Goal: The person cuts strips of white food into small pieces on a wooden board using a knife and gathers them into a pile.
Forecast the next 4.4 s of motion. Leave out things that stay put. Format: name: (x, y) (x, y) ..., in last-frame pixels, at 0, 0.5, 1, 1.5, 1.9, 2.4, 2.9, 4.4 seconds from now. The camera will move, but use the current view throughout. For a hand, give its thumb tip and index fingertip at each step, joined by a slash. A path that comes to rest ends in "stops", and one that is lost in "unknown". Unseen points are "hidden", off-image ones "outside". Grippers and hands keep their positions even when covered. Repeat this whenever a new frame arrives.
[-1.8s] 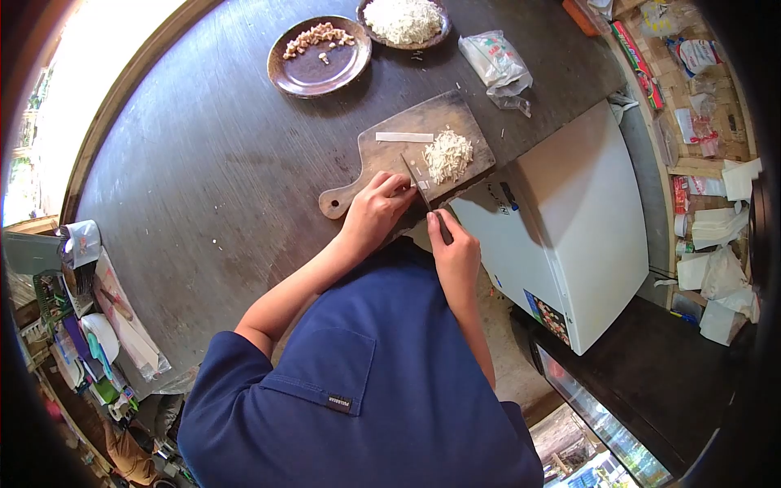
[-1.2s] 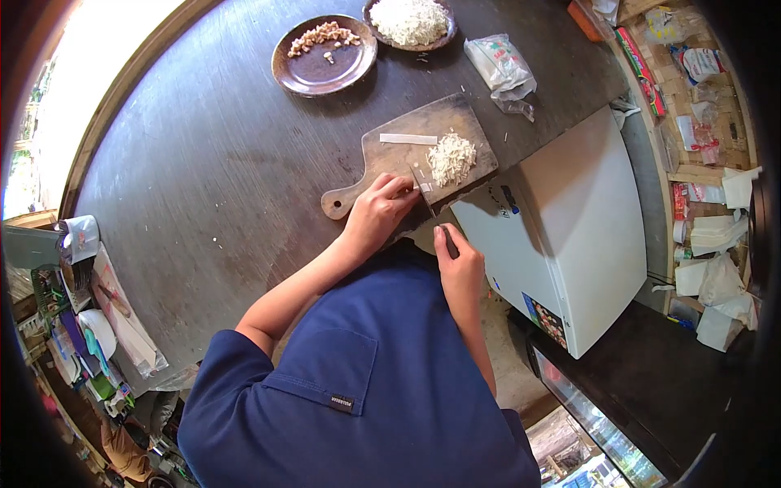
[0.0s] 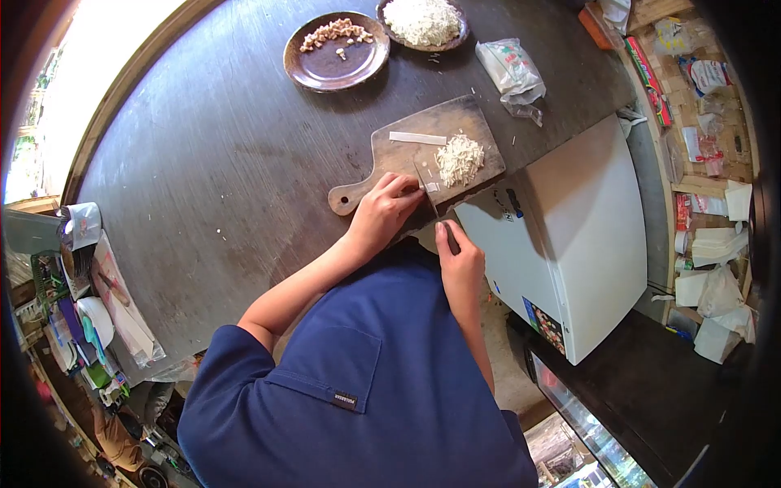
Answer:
dark-handled kitchen knife: (436, 210) (434, 208) (443, 229) (449, 229) (445, 223) (448, 226) (448, 228) (445, 234)
right hand: (439, 225)/(444, 222) (437, 220)/(441, 217) (449, 238)/(450, 236) (453, 240)/(455, 238) (450, 232)/(453, 230) (452, 236)/(457, 233) (451, 240)/(455, 240) (451, 248)/(457, 244)

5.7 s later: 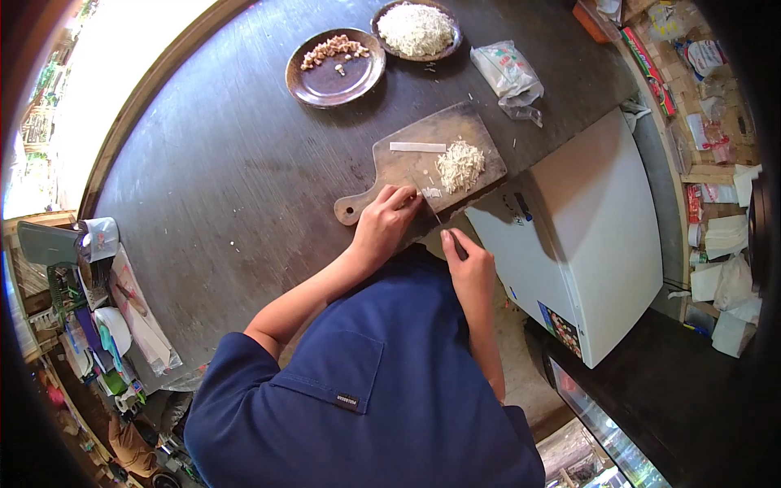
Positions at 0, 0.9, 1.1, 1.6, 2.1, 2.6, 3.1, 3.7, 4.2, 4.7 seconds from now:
dark-handled kitchen knife: (439, 222) (437, 221) (448, 239) (443, 232) (444, 236) (446, 238) (447, 239) (443, 234) (454, 216) (457, 211)
right hand: (443, 234)/(449, 231) (444, 234)/(449, 233) (450, 250)/(455, 249) (446, 240)/(450, 239) (446, 245)/(449, 245) (447, 250)/(451, 249) (448, 249)/(453, 248) (446, 245)/(451, 243) (461, 232)/(457, 232) (464, 223)/(462, 224)

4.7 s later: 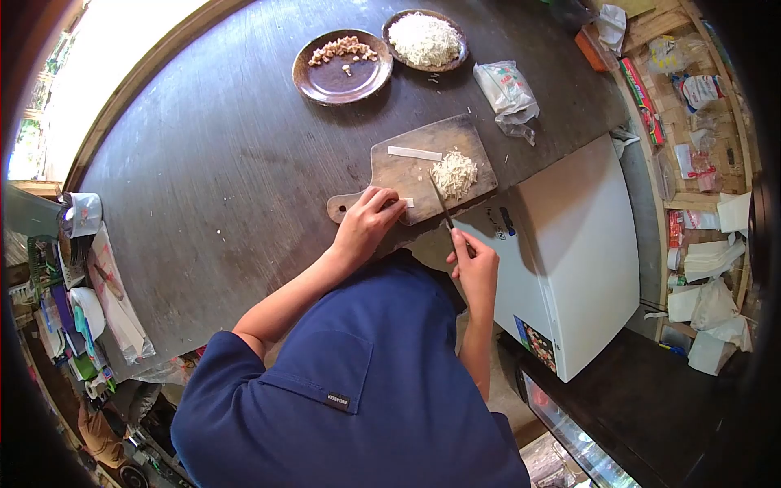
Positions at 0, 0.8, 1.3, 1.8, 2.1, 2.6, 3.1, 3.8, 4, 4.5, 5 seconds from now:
dark-handled kitchen knife: (448, 218) (443, 238) (443, 237) (442, 235) (439, 233) (439, 233) (441, 242) (431, 236) (433, 235) (429, 224) (431, 218)
left hand: (396, 217)/(403, 204) (412, 215)/(423, 201) (411, 218)/(420, 200) (411, 215)/(422, 202) (411, 217)/(419, 200) (411, 216)/(419, 202) stops
right hand: (454, 230)/(451, 232) (448, 249)/(455, 250) (446, 247)/(453, 246) (445, 245)/(451, 245) (443, 241)/(449, 240) (443, 242)/(450, 242) (442, 252)/(448, 253) (434, 244)/(425, 267) (431, 243)/(434, 263) (429, 230)/(431, 249) (428, 226)/(428, 242)

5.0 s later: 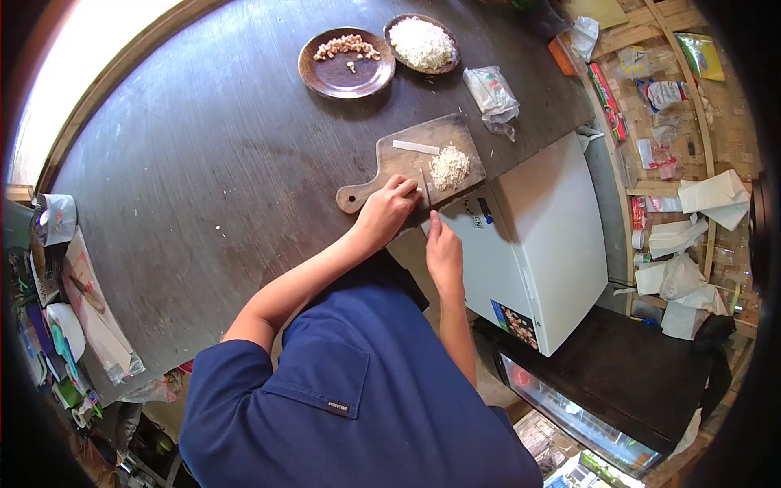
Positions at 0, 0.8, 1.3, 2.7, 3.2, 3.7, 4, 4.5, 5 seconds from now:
dark-handled kitchen knife: (431, 206) (425, 207) (425, 207) (425, 219) stops
right hand: (432, 213)/(427, 229) (429, 213)/(425, 230) (429, 212)/(425, 230) (425, 222)/(423, 240) stops

